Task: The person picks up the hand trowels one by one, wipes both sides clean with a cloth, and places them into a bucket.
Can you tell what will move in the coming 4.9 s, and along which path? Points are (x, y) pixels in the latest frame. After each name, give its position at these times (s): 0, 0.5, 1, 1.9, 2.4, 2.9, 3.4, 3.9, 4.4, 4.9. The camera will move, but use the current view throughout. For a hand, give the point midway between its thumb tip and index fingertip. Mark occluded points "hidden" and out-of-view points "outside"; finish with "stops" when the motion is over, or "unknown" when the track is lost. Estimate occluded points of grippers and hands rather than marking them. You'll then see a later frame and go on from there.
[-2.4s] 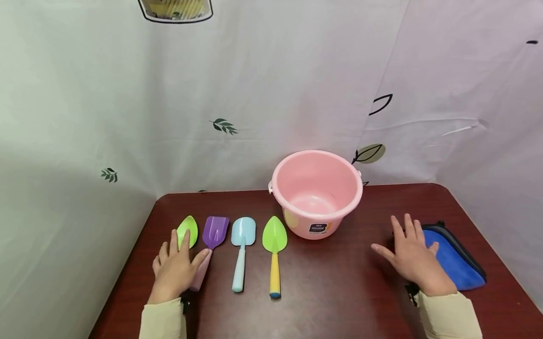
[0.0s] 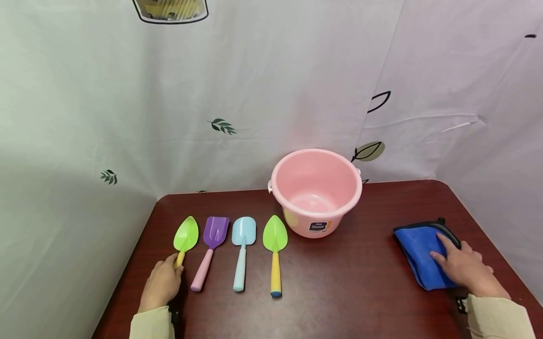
green trowel with yellow handle: (182, 252) (181, 252) (176, 251) (180, 244) (190, 243) (207, 243) (227, 248) (254, 257) (275, 262) (290, 270)
blue cloth with dark trim: (431, 256) (430, 256) (429, 255) (425, 247) (422, 246) (412, 251) (403, 263) (382, 272) (369, 272) (359, 275)
left hand: (171, 264) (168, 268) (164, 267) (166, 261) (176, 258) (192, 258) (211, 261) (238, 268) (261, 272) (275, 280)
right hand: (436, 246) (441, 246) (446, 244) (446, 233) (438, 230) (425, 230) (411, 240) (387, 249) (373, 249) (361, 249)

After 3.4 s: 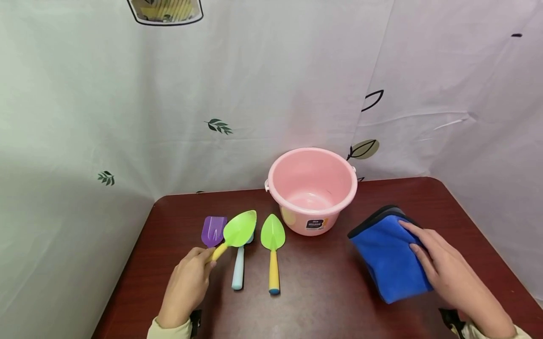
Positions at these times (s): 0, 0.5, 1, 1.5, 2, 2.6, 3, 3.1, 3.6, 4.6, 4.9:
green trowel with yellow handle: (225, 246) (252, 254) (272, 259) (287, 266) (294, 268) (292, 273) (289, 275) (290, 276) (294, 273) (301, 270) (298, 268)
blue cloth with dark trim: (394, 255) (375, 264) (361, 264) (352, 267) (338, 270) (324, 271) (320, 277) (321, 278) (324, 280) (338, 276) (346, 271)
left hand: (209, 260) (236, 267) (259, 270) (273, 277) (280, 278) (285, 279) (286, 282) (287, 283) (290, 279) (286, 276) (282, 274)
right hand: (405, 236) (382, 244) (368, 245) (356, 245) (342, 249) (325, 252) (311, 269) (309, 273) (313, 270) (332, 264) (342, 260)

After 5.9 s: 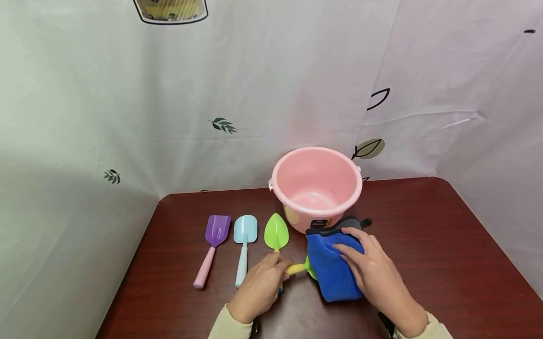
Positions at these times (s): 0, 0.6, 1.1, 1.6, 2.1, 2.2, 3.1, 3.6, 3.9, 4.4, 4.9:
green trowel with yellow handle: (303, 267) (293, 269) (290, 271) (292, 269) (296, 269) (296, 269) (304, 266) (301, 263) stops
blue cloth with dark trim: (339, 263) (326, 268) (325, 271) (328, 268) (332, 269) (333, 269) (341, 267) (353, 263) (365, 259) (371, 256) (373, 255)
right hand: (336, 256) (320, 264) (308, 274) (314, 270) (320, 269) (320, 268) (332, 263) (347, 255) (361, 251) (369, 249) (371, 250)

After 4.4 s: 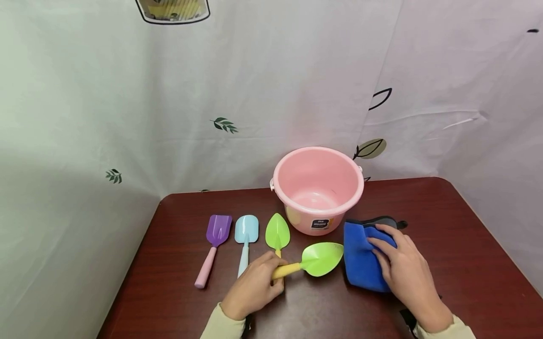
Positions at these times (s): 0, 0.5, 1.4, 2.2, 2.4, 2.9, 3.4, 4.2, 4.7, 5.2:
blue cloth with dark trim: (372, 256) (375, 255) (356, 261) (340, 265) (336, 267) (332, 267) (333, 267) (345, 266) (356, 262) (361, 256)
left hand: (280, 276) (280, 276) (279, 278) (286, 278) (287, 279) (290, 277) (292, 279) (292, 280) (289, 279) (286, 278)
right hand: (370, 249) (372, 251) (352, 256) (335, 258) (332, 258) (327, 260) (326, 259) (338, 253) (350, 250) (360, 246)

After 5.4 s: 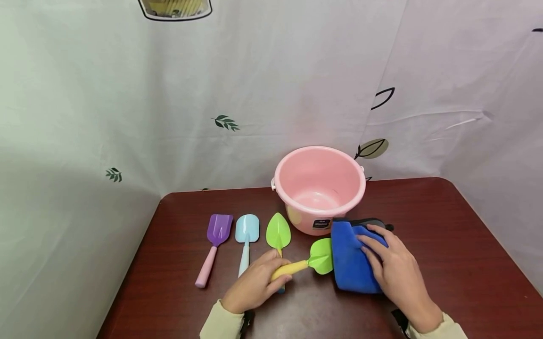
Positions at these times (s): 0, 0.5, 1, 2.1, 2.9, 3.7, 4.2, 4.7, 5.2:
green trowel with yellow handle: (306, 264) (308, 266) (299, 270) (303, 270) (309, 269) (305, 269) (293, 268) (275, 259) (265, 233)
blue cloth with dark trim: (361, 257) (346, 264) (331, 270) (336, 269) (346, 267) (364, 262) (372, 260) (381, 257) (389, 253)
left hand: (289, 277) (292, 277) (297, 279) (295, 280) (292, 280) (286, 282) (274, 280) (255, 268) (243, 242)
right hand: (359, 247) (343, 253) (328, 259) (330, 258) (342, 254) (360, 250) (370, 249) (379, 246) (387, 241)

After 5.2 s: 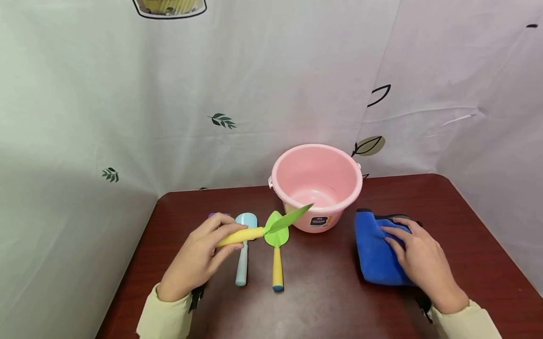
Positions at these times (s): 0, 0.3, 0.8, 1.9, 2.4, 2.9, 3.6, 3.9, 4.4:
green trowel with yellow handle: (262, 232) (265, 209) (281, 191) (292, 193) (294, 195) (296, 198) (291, 194) stops
left hand: (241, 240) (242, 217) (260, 195) (282, 184) (286, 189) (292, 188) (261, 192) (239, 201) (208, 226)

